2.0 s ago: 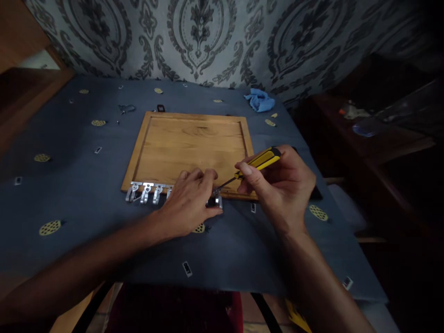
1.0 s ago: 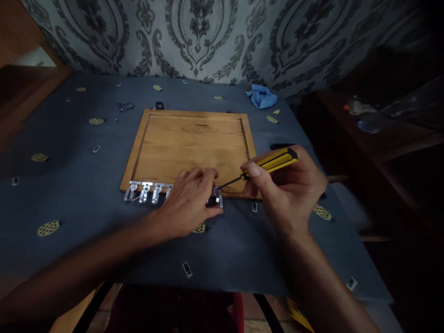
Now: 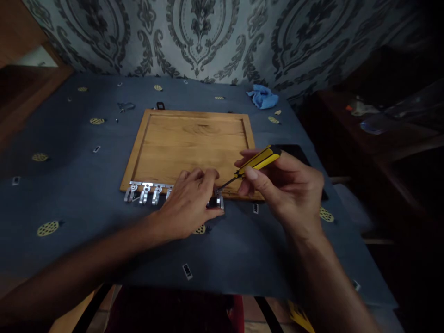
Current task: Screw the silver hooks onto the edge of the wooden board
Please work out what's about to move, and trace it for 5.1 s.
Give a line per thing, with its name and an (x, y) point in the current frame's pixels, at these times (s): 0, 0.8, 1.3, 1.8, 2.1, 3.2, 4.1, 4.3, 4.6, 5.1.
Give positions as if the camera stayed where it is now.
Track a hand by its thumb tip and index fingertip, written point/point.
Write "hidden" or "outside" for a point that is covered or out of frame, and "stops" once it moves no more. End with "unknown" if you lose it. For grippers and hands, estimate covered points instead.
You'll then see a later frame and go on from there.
yellow and black screwdriver: (250, 166) (260, 169) (264, 172) (261, 172) (259, 173) (269, 169) (254, 167) (255, 172) (252, 168) (253, 172)
right hand: (240, 169)/(243, 156) (234, 172)/(248, 162) (253, 165)/(249, 168) (250, 166)/(248, 173) (247, 169)/(246, 174) (246, 166)/(268, 171) (244, 170)/(246, 162) (236, 175)/(249, 174) (243, 171)/(245, 162) (239, 176)/(247, 171)

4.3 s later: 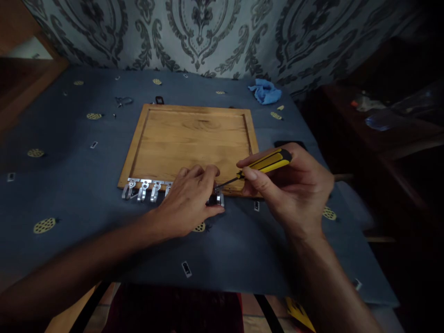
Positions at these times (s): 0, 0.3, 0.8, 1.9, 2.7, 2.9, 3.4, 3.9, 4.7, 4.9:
yellow and black screwdriver: (257, 167) (255, 164) (256, 168) (256, 169) (256, 175) (257, 178) (253, 171) (255, 179) (281, 166) (258, 169)
right hand: (238, 171)/(252, 169) (245, 167)/(247, 157) (241, 172)/(249, 167) (243, 171)/(245, 159) (238, 175)/(255, 180) (231, 176)/(260, 182) (239, 170)/(241, 179) (232, 178)/(251, 182) (254, 163)/(279, 170) (235, 171)/(261, 172)

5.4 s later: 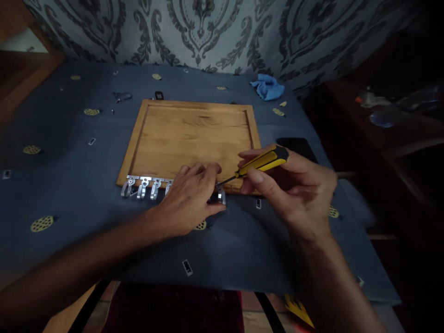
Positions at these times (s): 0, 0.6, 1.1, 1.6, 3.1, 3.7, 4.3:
yellow and black screwdriver: (256, 165) (269, 172) (265, 167) (256, 167) (257, 167) (256, 165) (273, 170)
right hand: (240, 171)/(243, 169) (248, 169)/(264, 181) (245, 165)/(259, 176) (236, 173)/(242, 163) (232, 176)/(242, 172) (227, 178)/(241, 177) (244, 172)/(249, 177)

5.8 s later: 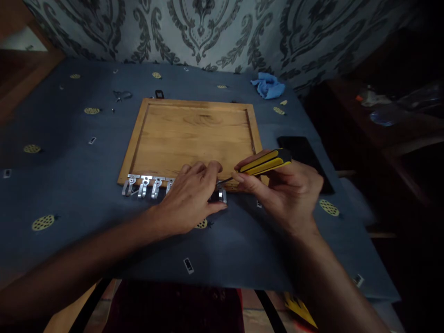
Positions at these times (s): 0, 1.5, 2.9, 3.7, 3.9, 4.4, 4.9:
yellow and black screwdriver: (257, 166) (259, 165) (256, 163) (256, 162) (258, 163) (298, 160) (263, 160)
right hand: (229, 173)/(238, 173) (232, 168)/(243, 178) (236, 167)/(241, 167) (235, 169)/(238, 169) (231, 171)/(242, 171) (267, 157)/(268, 162) (242, 162)/(249, 170)

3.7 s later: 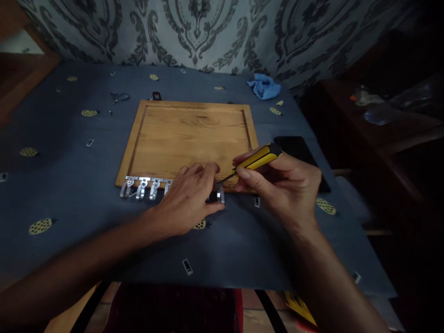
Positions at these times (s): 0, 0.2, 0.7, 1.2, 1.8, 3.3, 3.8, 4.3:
yellow and black screwdriver: (252, 163) (253, 164) (291, 160) (259, 160) (254, 162) (254, 159) (251, 161) (250, 164)
right hand: (231, 170)/(235, 169) (228, 171)/(238, 171) (262, 157)/(263, 162) (238, 163)/(245, 170) (233, 168)/(235, 167) (237, 163)/(237, 167) (236, 167)/(236, 171) (238, 165)/(240, 177)

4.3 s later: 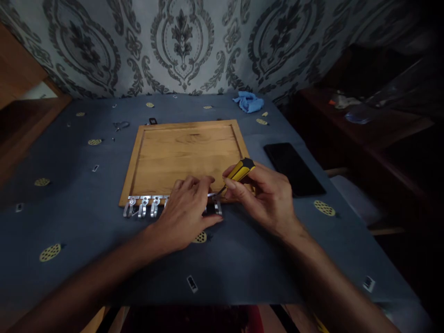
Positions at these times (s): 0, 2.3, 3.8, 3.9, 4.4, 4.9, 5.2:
yellow and black screwdriver: (235, 177) hidden (239, 169) stops
small silver screw: (113, 140) hidden hidden hidden (165, 163) hidden hidden
left hand: (217, 216)/(213, 190) (120, 141)/(117, 138) (107, 143)/(104, 143) (110, 141)/(106, 141) (169, 166)/(169, 165) (205, 194)/(213, 196) (209, 195)/(215, 198)

